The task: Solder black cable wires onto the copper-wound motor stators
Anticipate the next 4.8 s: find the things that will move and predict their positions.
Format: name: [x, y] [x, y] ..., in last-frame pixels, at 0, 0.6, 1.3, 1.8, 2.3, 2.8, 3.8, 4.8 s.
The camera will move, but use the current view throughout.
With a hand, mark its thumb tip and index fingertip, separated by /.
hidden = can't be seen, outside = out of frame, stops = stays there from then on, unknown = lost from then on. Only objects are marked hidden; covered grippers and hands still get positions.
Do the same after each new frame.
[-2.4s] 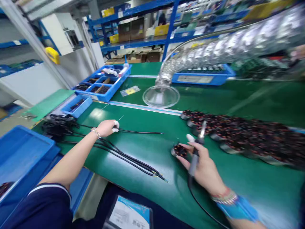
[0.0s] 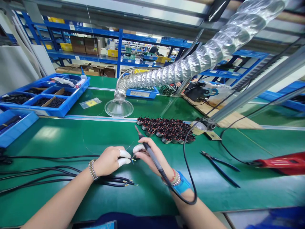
soldering iron: [151, 153] [150, 155] [150, 157] [148, 160] [147, 160] [157, 151] [170, 152] [166, 151]
black cable: [67, 158] [66, 157] [67, 159] [68, 162] [68, 164] [70, 165] [80, 151] [82, 149]
thin solder wire: [89, 149] [83, 147] [88, 151] [89, 153] [90, 155] [90, 155] [95, 141] [96, 141]
left hand: [130, 161]/[131, 161] [113, 142]/[120, 132] [123, 159]/[122, 162] [132, 163]/[128, 169] [130, 160]/[129, 164] [127, 153]/[125, 156] [129, 148]/[129, 151] [129, 147]/[129, 149]
right hand: [136, 154]/[137, 144] [134, 156]/[141, 146] [134, 158]/[141, 149] [133, 163]/[137, 155] [133, 160]/[136, 153] [143, 156]/[146, 143] [156, 148]/[153, 148] [154, 148]/[151, 147]

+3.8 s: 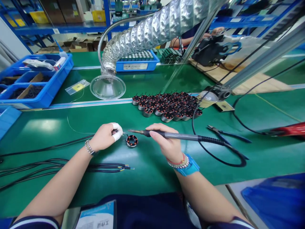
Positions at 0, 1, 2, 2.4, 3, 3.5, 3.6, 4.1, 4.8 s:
soldering iron: [167, 135] [161, 133] [162, 132] [161, 132] [161, 132] [167, 132] [164, 132] [142, 142] [135, 133]
right hand: [149, 132]/[146, 132] [147, 132]/[144, 131] [149, 130]/[145, 130] [147, 130]/[144, 130] [147, 131]/[144, 130] [151, 128]/[148, 124] [148, 129]/[148, 124] [134, 145]/[130, 134] [126, 132]/[121, 125]

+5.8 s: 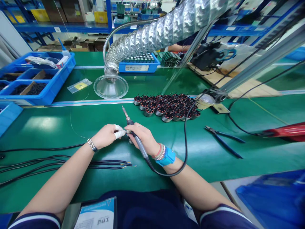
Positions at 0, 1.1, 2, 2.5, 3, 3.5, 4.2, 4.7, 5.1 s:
soldering iron: [137, 137] [144, 133] [168, 135] [167, 135] [166, 135] [166, 136] [169, 133] [144, 139] [141, 138]
black cable: [64, 148] [65, 146] [70, 145] [70, 144] [71, 143] [71, 143] [72, 142] [71, 144] [64, 147]
left hand: [126, 133]/[121, 139] [126, 130]/[123, 136] [127, 132]/[124, 137] [127, 132]/[126, 136] stops
right hand: [131, 134]/[124, 131] [132, 133]/[131, 123] [152, 134]/[147, 133] [152, 134]/[147, 133] [151, 133]/[146, 133] [151, 134]/[146, 133] [155, 129]/[153, 121] [134, 135]/[132, 128] [132, 137]/[128, 128]

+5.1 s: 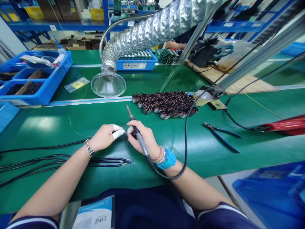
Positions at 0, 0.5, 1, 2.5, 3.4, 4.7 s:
soldering iron: [139, 135] [136, 139] [134, 139] [139, 134] [169, 141] [170, 140]
thin solder wire: [79, 134] [78, 138] [77, 139] [76, 141] [79, 139] [79, 139]
left hand: [125, 132]/[125, 134] [125, 133]/[121, 139] [126, 135]/[121, 142] [125, 131]/[121, 138] stops
right hand: [130, 134]/[126, 126] [128, 137]/[124, 128] [129, 137]/[122, 131] [130, 134]/[127, 122] [150, 138]/[144, 137] [151, 137]/[145, 136]

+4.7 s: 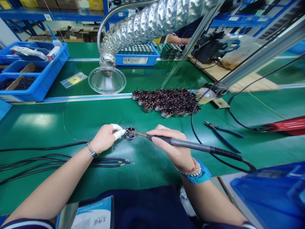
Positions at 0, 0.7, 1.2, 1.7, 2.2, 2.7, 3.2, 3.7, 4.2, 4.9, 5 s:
soldering iron: [173, 142] [185, 143] [302, 126] [224, 113] [146, 140] [157, 132] [147, 142] [143, 138] [141, 140] stops
copper-wound motor stator: [131, 134] [131, 134] [131, 134] [131, 134] [131, 133] [141, 141] [137, 137] [136, 136] [135, 137] stops
black cable: [62, 147] [61, 147] [74, 146] [90, 144] [58, 150] [50, 155] [52, 151] [56, 147] [58, 151] stops
thin solder wire: [75, 139] [74, 139] [70, 138] [92, 119] [77, 129] [85, 125] [82, 126] [81, 128] [85, 131] stops
left hand: [126, 131]/[121, 138] [126, 131]/[122, 138] [117, 129]/[117, 130] [95, 120]/[94, 124] [116, 132]/[118, 120] [118, 131]/[115, 138] [122, 136]/[120, 139] [113, 130]/[121, 126] [127, 136]/[123, 141] stops
right hand: [152, 138]/[146, 137] [164, 138]/[158, 135] [262, 111]/[255, 106] [214, 101]/[215, 98] [138, 141]/[134, 136] [139, 130]/[136, 126] [138, 142]/[136, 137] [136, 137]/[132, 130] [134, 136]/[130, 131] [134, 136]/[128, 133] [133, 138]/[126, 136]

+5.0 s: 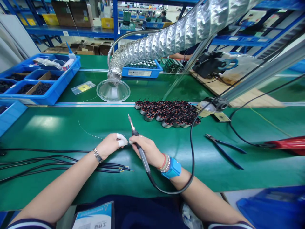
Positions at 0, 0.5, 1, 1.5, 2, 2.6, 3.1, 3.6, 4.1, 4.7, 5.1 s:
soldering iron: [140, 149] [145, 144] [140, 145] [145, 139] [140, 141] [142, 139] [140, 142] [145, 153] [141, 154] [137, 150] [150, 151]
left hand: [128, 144]/[126, 147] [129, 143]/[128, 146] [128, 144]/[129, 146] [129, 143]/[128, 146] [129, 144]/[129, 147] [129, 143]/[129, 146] [130, 143]/[129, 147] [131, 146]/[127, 151] [133, 146]/[127, 150] [132, 146]/[127, 151] [136, 143]/[133, 147]
right hand: [134, 145]/[127, 142] [135, 144]/[134, 135] [136, 143]/[131, 134] [133, 141]/[133, 132] [133, 140]/[127, 138] [133, 141]/[131, 133] [134, 141]/[128, 134] [140, 151]/[135, 147] [134, 147]/[130, 145] [134, 146]/[130, 140] [144, 148]/[143, 140]

